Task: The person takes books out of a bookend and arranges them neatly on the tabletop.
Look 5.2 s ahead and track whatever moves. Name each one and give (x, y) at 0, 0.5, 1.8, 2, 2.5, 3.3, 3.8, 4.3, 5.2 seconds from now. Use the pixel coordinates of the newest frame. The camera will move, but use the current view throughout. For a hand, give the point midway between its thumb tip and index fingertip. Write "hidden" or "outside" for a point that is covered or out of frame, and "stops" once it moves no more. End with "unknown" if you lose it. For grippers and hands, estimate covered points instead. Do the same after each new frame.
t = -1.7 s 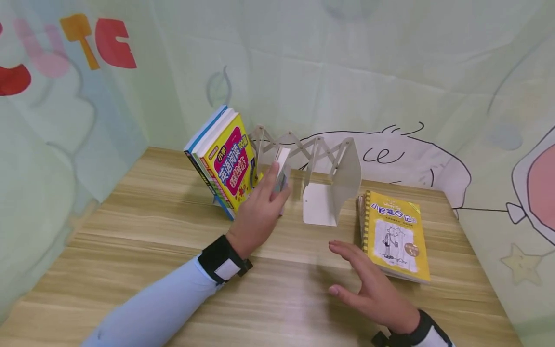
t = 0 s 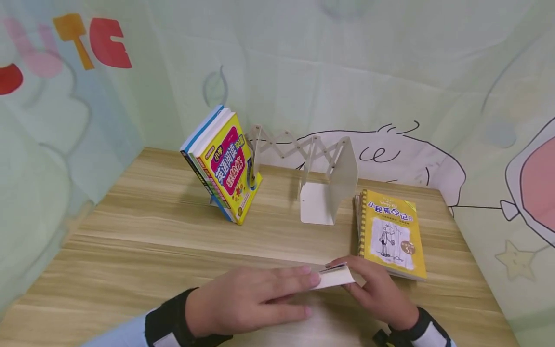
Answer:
small purple and white book: (316, 280) (314, 278) (390, 233) stops
left hand: (294, 308) (294, 289) (276, 262) (275, 259) (275, 258) (278, 248) (278, 246) (277, 243) (212, 158)
right hand: (322, 271) (332, 272) (401, 241) (402, 239) (401, 238) (375, 231) (327, 249) (317, 251) (328, 253)

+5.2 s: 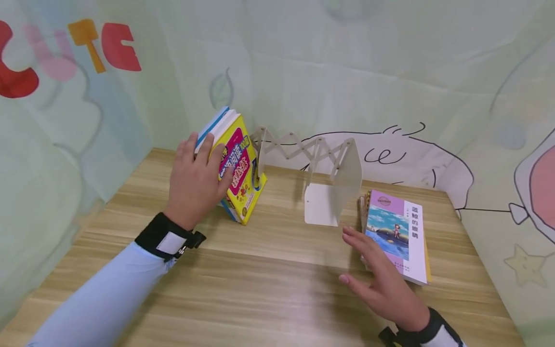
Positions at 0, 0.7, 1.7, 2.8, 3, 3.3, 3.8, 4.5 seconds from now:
yellow English reading workbook: (238, 167) (243, 168) (243, 169) (238, 185) (237, 195) (246, 215) (289, 275) (294, 282)
left hand: (217, 158) (229, 164) (235, 170) (221, 201) (217, 210) (220, 227) (253, 263) (265, 261)
right hand: (331, 254) (331, 257) (330, 259) (331, 259) (331, 259) (330, 258) (317, 264) (320, 280)

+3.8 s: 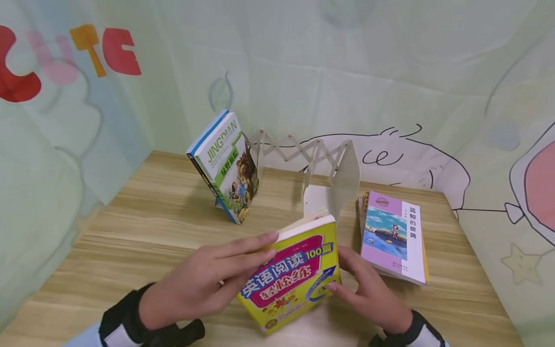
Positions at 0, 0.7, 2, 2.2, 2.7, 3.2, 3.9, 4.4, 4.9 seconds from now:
green and white JINGDIAN storybook: (229, 167) (229, 167) (229, 167) (229, 167) (229, 167) (229, 167) (229, 167) (229, 167) (242, 167)
left hand: (253, 262) (265, 261) (263, 231) (265, 234) (271, 237) (273, 236) (224, 177) (212, 165) (226, 166)
right hand: (316, 264) (319, 280) (314, 276) (316, 275) (325, 251) (331, 242) (328, 244) stops

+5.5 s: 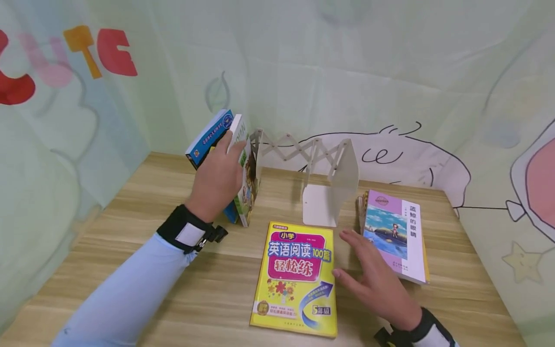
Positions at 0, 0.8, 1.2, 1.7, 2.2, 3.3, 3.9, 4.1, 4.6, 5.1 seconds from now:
green and white JINGDIAN storybook: (241, 170) (244, 171) (240, 174) (242, 182) (231, 192) (265, 266) (290, 283) (292, 283) (296, 270) (298, 273)
left hand: (232, 154) (237, 171) (234, 188) (233, 204) (216, 211) (228, 260) (251, 274) (256, 262) (253, 220) (252, 221)
right hand: (325, 250) (323, 252) (323, 253) (325, 255) (327, 253) (325, 261) (319, 287) (322, 282) (321, 276) (317, 278)

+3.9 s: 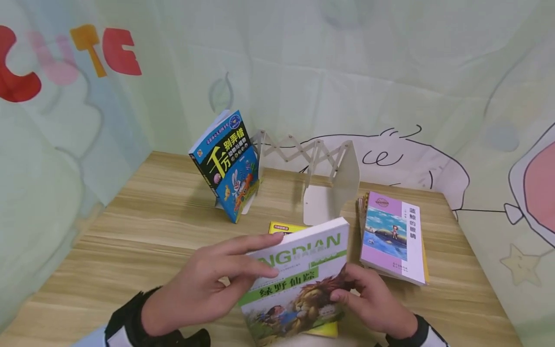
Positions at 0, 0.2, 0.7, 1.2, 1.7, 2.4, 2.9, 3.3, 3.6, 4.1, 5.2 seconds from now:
green and white JINGDIAN storybook: (293, 281) (295, 282) (298, 269) stops
blue and black book with cartoon rabbit: (229, 165) (229, 165) (229, 165) (229, 165) (229, 165) (229, 165) (229, 165) (229, 165) (229, 165) (233, 164) (239, 172)
left hand: (256, 272) (261, 260) (256, 220) (255, 221) (261, 226) (267, 231) unknown
right hand: (320, 286) (324, 282) (322, 276) (318, 277) (315, 276) (330, 247) (326, 241) (325, 246) unknown

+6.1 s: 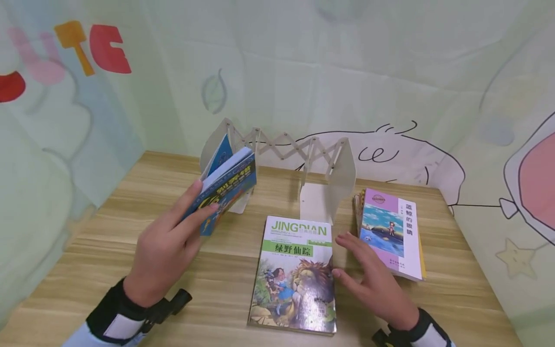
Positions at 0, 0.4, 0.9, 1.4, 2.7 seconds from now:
blue and black book with cartoon rabbit: (222, 192) (233, 206) (277, 240) (309, 292) (298, 271)
left hand: (196, 213) (203, 235) (226, 279) (250, 326) (246, 225)
right hand: (323, 254) (320, 259) (317, 262) (313, 288) (313, 276)

